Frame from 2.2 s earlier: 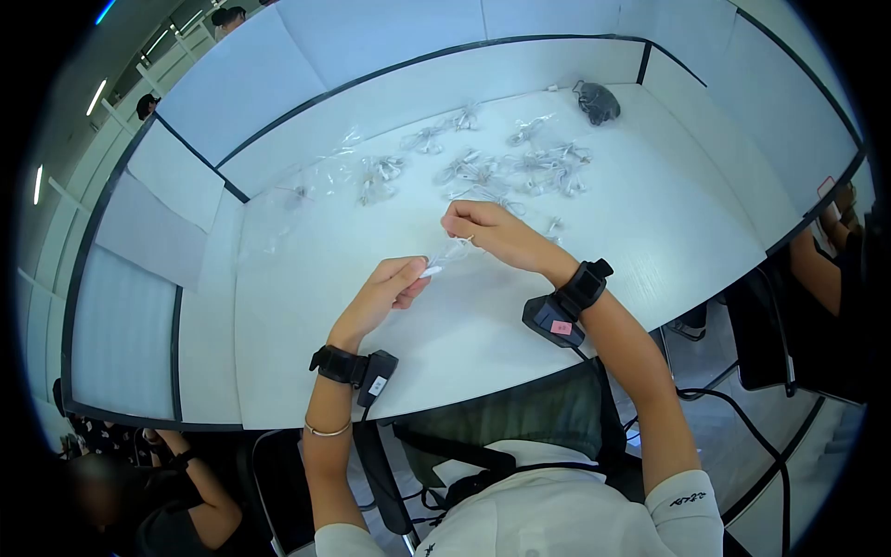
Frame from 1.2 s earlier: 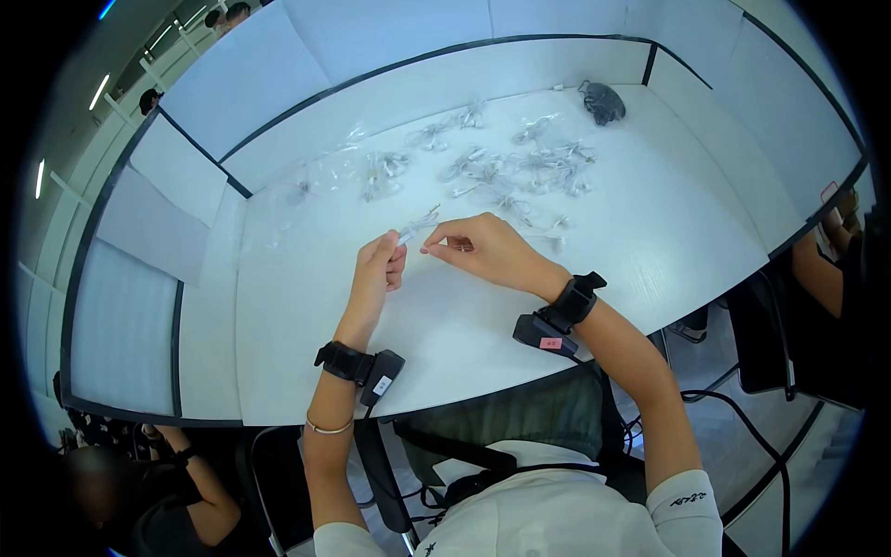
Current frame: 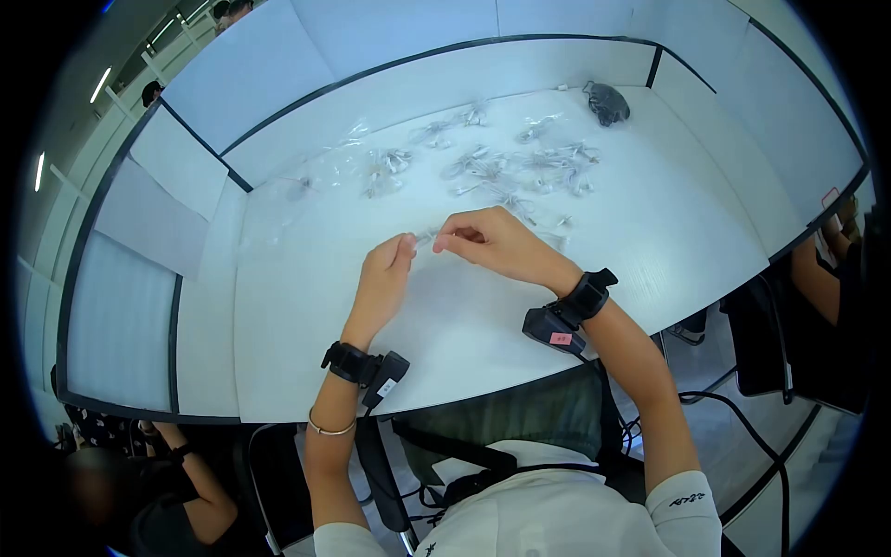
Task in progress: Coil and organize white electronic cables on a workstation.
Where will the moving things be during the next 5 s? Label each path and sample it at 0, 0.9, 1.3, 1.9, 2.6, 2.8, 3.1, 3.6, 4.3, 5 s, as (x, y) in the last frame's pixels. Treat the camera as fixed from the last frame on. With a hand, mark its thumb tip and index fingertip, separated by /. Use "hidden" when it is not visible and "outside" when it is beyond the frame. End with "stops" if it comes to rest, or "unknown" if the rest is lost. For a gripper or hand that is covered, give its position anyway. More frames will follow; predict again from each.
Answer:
white wired earphones: (425, 240) (470, 306) (445, 263) (409, 224) (451, 274) (437, 256) (418, 232) (440, 246) (443, 262) (430, 240)
left hand: (407, 234)/(408, 262) (455, 290)/(428, 308) (437, 256)/(428, 286) (393, 221)/(400, 254) (442, 270)/(433, 286) (427, 250)/(425, 276) (404, 225)/(408, 258) (422, 238)/(424, 271) (434, 255)/(433, 280) (412, 232)/(421, 264)
right hand: (448, 243)/(445, 248) (456, 251)/(456, 255) (446, 243)/(443, 237) (442, 244)/(438, 237) (460, 248)/(465, 253) (453, 252)/(455, 256) (451, 256)/(450, 262) (453, 255)/(451, 266) (449, 253)/(454, 256) (449, 256)/(443, 268)

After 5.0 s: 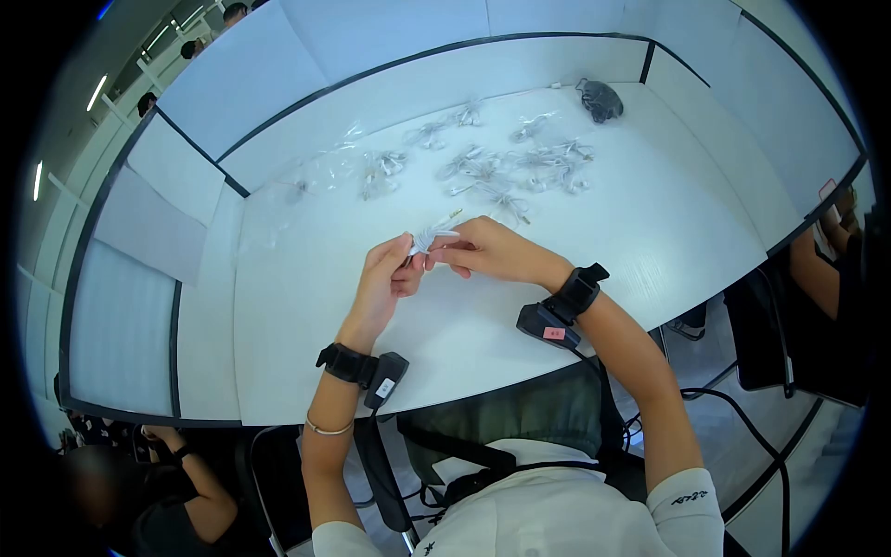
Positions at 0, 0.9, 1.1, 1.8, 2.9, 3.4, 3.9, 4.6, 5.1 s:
white wired earphones: (423, 241) (431, 260) (423, 255) (415, 232) (441, 264) (444, 269) (426, 245) (426, 239) (421, 248)
left hand: (405, 233)/(415, 265) (427, 249)/(431, 278) (418, 240)/(424, 269) (396, 225)/(413, 256) (439, 260)/(438, 291) (440, 262)/(442, 289) (421, 245)/(434, 262) (425, 247)/(426, 252) (420, 248)/(417, 247)
right hand: (443, 256)/(437, 268) (435, 250)/(443, 255) (432, 256)/(443, 254) (431, 248)/(433, 258) (440, 248)/(439, 245) (442, 250)/(430, 243) (434, 248)/(426, 235) (438, 233)/(430, 224) (429, 248)/(431, 238)

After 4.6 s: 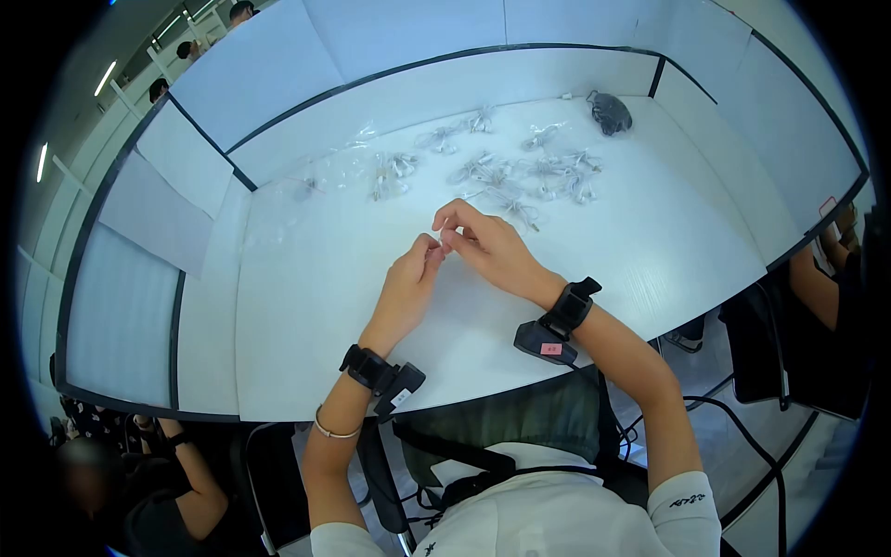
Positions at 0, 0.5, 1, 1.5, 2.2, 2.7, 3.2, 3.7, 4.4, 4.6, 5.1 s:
white wired earphones: (439, 241) (433, 250) (430, 246) (431, 240) (431, 224) (432, 246) (426, 234) (435, 232) (430, 236) (426, 232) (409, 237)
left hand: (437, 249)/(437, 254) (431, 250)/(429, 249) (425, 249)/(431, 250) (425, 235)/(436, 246) (421, 229)/(424, 235) (424, 229)/(436, 249) (415, 229)/(432, 234) (427, 237)/(438, 236) (429, 232)/(438, 242) (431, 232)/(435, 237) (423, 229)/(429, 231)
right hand: (451, 235)/(443, 227) (442, 250)/(444, 240) (444, 253)/(442, 245) (442, 248)/(440, 240) (442, 242)/(444, 231) (445, 248)/(449, 239) (443, 246)/(444, 236) (448, 243)/(453, 235) (445, 251)/(448, 240) stops

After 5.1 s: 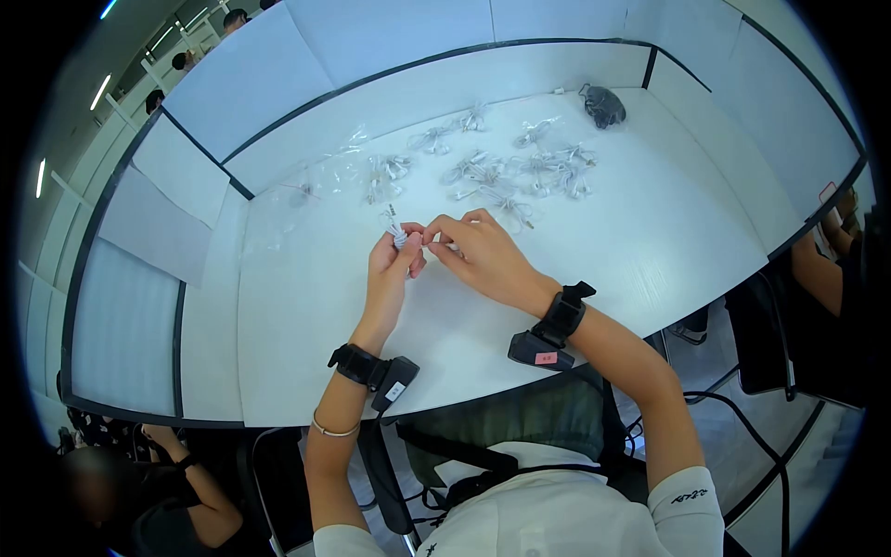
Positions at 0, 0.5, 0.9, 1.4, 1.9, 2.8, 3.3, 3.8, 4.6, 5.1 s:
left hand: (415, 231)/(421, 233) (409, 230)/(413, 239) (403, 230)/(412, 230) (401, 232)/(412, 232) (404, 236)/(415, 238) (404, 226)/(417, 238) (395, 226)/(415, 230) (395, 227)/(411, 229) (392, 224)/(417, 225) (415, 234)/(421, 228)
right hand: (438, 247)/(433, 241) (438, 241)/(436, 231) (437, 247)/(430, 236) (438, 249)/(416, 231) (438, 250)/(420, 233) (441, 235)/(431, 212) (443, 226)/(436, 210) (445, 228)/(444, 223) (445, 234)/(444, 230) (441, 236)/(441, 234)

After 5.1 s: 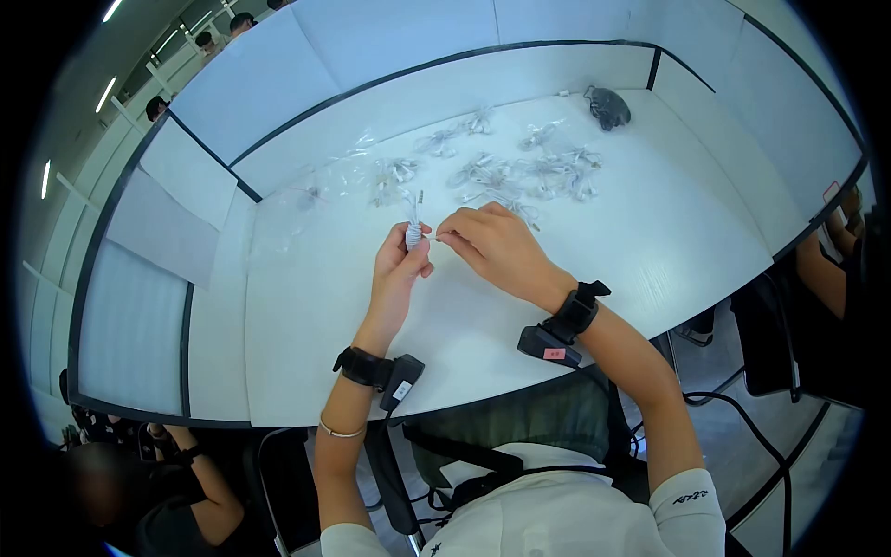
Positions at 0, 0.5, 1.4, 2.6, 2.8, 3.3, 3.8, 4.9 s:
white wired earphones: (414, 235) (412, 233) (421, 235) (435, 242) (435, 243) (438, 250) (424, 248) (421, 244)
left hand: (422, 236)/(428, 230) (421, 239)/(413, 223) (423, 241)/(424, 234) (435, 252)/(427, 232) (441, 250)/(430, 240) (437, 256)/(426, 253) (424, 245)/(413, 243) (421, 244)/(413, 239)
right hand: (448, 238)/(447, 236) (446, 245)/(446, 243) (440, 242)/(440, 248) (443, 254)/(433, 226) (443, 247)/(435, 226) (442, 262)/(438, 245) (441, 285)/(447, 284) (431, 253)/(438, 262)

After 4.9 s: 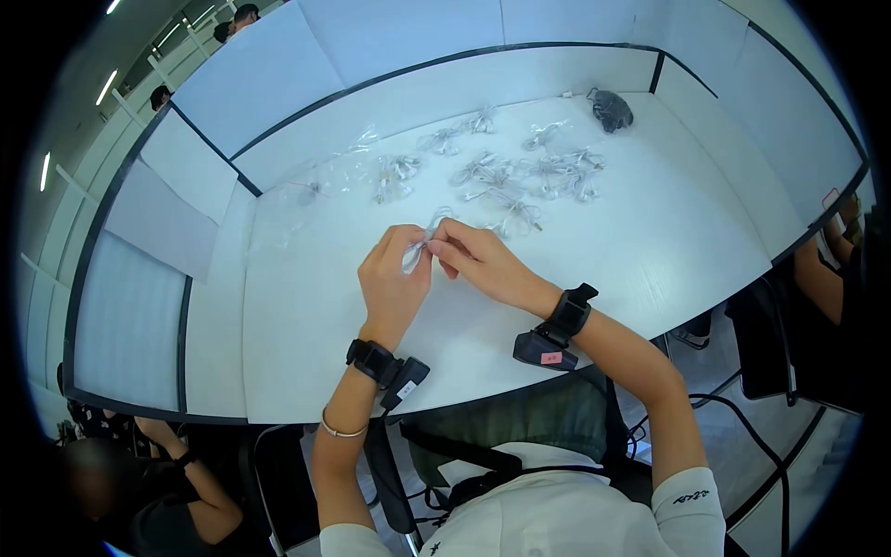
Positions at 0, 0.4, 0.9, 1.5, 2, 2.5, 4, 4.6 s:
left hand: (425, 242)/(417, 236) (430, 245)/(420, 226) (434, 242)/(426, 218) (435, 249)/(431, 233) (438, 248)/(437, 227) (433, 251)/(438, 221) (424, 236)/(421, 225) (426, 240)/(432, 213)
right hand: (435, 250)/(441, 259) (438, 241)/(445, 248) (445, 240)/(445, 236) (443, 247)/(448, 247) (448, 246)/(454, 245) (450, 248)/(451, 246) (436, 257)/(443, 263) (446, 237)/(440, 247)

